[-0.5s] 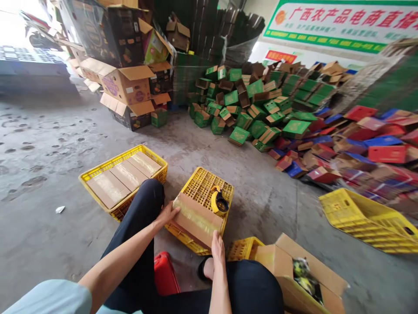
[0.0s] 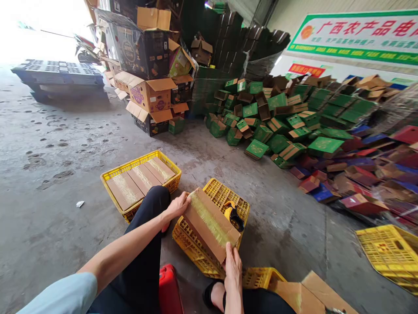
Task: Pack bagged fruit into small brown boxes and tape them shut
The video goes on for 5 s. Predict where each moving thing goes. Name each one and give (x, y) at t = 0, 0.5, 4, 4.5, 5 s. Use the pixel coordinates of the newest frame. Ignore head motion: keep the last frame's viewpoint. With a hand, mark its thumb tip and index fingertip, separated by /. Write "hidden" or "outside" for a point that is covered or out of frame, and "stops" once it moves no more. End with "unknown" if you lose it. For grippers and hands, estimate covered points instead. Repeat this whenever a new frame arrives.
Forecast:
taped brown cardboard box: (211, 226) (191, 177) hidden hidden (156, 165)
left hand: (190, 199)/(191, 197) (174, 156)/(175, 158) outside outside outside
right hand: (228, 240)/(226, 239) (206, 186)/(205, 191) outside unknown

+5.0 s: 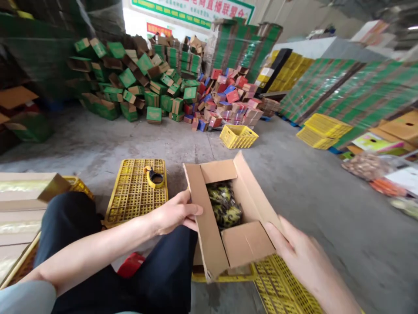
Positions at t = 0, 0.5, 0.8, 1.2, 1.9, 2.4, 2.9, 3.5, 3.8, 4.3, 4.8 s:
open brown box of bagged fruit: (229, 214) (129, 198) (132, 198) (137, 197) (139, 193) (138, 195) stops
left hand: (206, 212)/(206, 200) (125, 207)/(123, 205) (134, 205)/(129, 207) (139, 208)/(145, 220) (131, 199)/(136, 179) (128, 197)/(128, 177) (114, 194)/(117, 174) (112, 199)/(119, 180) (125, 200)/(119, 181) (120, 213)/(121, 184) (124, 210)/(119, 184)
right hand: (265, 224)/(263, 216) (155, 179)/(151, 176) (150, 181)/(147, 180) (155, 182)/(155, 172) (150, 187)/(150, 174) (151, 195)/(152, 176) (175, 188)/(165, 178) (159, 191)/(157, 173) (154, 193)/(156, 174) (150, 197)/(158, 176) (146, 186)/(147, 178)

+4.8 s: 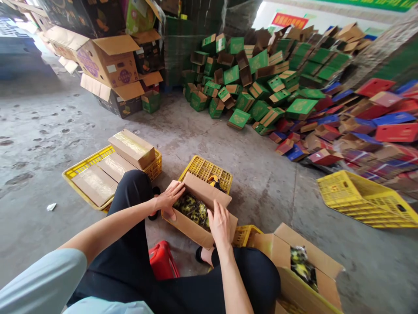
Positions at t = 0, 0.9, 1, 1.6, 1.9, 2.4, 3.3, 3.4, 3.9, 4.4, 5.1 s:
green fruit in clear bag: hidden (198, 209) (199, 209) (202, 210) (206, 209) (206, 213) (213, 221) (214, 221) (217, 223) (216, 224) (200, 218)
left hand: (179, 218)/(185, 188) (187, 213)/(190, 195) (185, 212)/(191, 194) (185, 205)/(196, 205) (191, 204)/(190, 199) (189, 205)/(189, 201) (198, 226)/(200, 211) (197, 222)/(200, 208) (202, 223)/(206, 214) (196, 217)/(199, 215) (181, 204)/(187, 199)
right hand: (208, 210)/(212, 200) (197, 218)/(204, 203) (197, 217)/(203, 202) (203, 212)/(203, 203) (209, 212)/(208, 204) (209, 213)/(209, 207) (221, 218)/(212, 211) (221, 217)/(211, 211) (226, 220)/(217, 215) (224, 220)/(216, 216) (203, 218)/(199, 213)

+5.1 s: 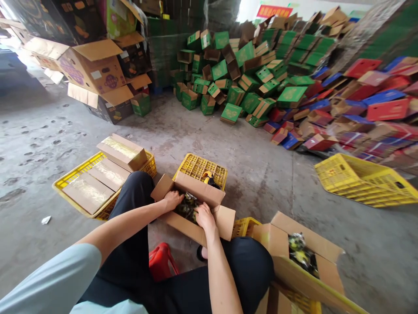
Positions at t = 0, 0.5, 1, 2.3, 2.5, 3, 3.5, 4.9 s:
open brown box of bagged fruit: (191, 208) (191, 208) (191, 208) (191, 208) (191, 208) (191, 206) (198, 192) (195, 195)
green fruit in clear bag: (195, 215) (192, 208) (197, 214) (206, 210) (207, 203) (202, 183) (202, 181) (209, 183)
left hand: (175, 203)/(182, 197) (177, 210)/(182, 196) (180, 191)/(184, 191) (183, 218)/(185, 210) (191, 202)/(194, 199) (198, 185)/(200, 185) (200, 184)/(202, 179) (203, 178)/(204, 183)
right hand: (199, 214)/(195, 210) (190, 215)/(188, 205) (206, 205)/(201, 204) (211, 202)/(210, 203) (217, 197)/(216, 198) (214, 190)/(219, 181) (221, 183)/(227, 177) (217, 184)/(214, 188)

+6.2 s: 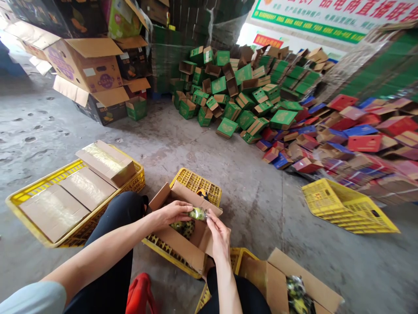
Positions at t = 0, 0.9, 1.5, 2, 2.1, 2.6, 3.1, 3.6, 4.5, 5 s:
left hand: (194, 208)/(194, 208) (195, 218)/(197, 208) (196, 216)/(195, 205) (196, 223)/(199, 209) (195, 222)/(198, 205) (196, 209)/(197, 215) (196, 214)/(198, 206) (196, 216)/(196, 204) (196, 207)/(196, 206) (195, 210)/(194, 200)
right hand: (208, 217)/(206, 213) (210, 220)/(213, 214) (211, 222)/(207, 215) (204, 219)/(202, 217) (205, 219)/(203, 219) (202, 220)/(198, 220) (217, 217)/(214, 211) (209, 217)/(211, 210) (212, 217)/(210, 215) (213, 218)/(211, 211)

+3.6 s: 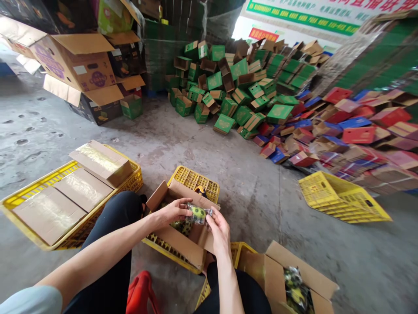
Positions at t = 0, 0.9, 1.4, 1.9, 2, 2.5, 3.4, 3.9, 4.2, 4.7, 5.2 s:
green fruit in clear bag: (199, 214) (200, 212) (197, 209) (201, 218) (202, 220) (194, 227) hidden hidden (193, 227) stops
green fruit in clear bag: hidden hidden hidden (184, 223) (184, 223) (185, 220) (192, 214) (192, 206) (194, 211) (195, 208) (197, 211)
left hand: (193, 213)/(194, 201) (193, 204)/(194, 203) (193, 207)/(192, 197) (191, 212)/(191, 199) (189, 211)/(189, 202) (186, 212)/(189, 205) (186, 210)/(190, 202) (191, 208)/(192, 193) (192, 201)/(192, 201) (189, 196)/(190, 200) (193, 205)/(195, 204)
right hand: (207, 213)/(209, 206) (210, 213)/(208, 211) (211, 213)/(209, 207) (205, 217)/(205, 211) (204, 220)/(200, 217) (191, 228)/(190, 226) (201, 217)/(197, 222) (199, 213)/(202, 208) (202, 213)/(205, 207) (206, 210)/(209, 212) (207, 212)/(210, 213)

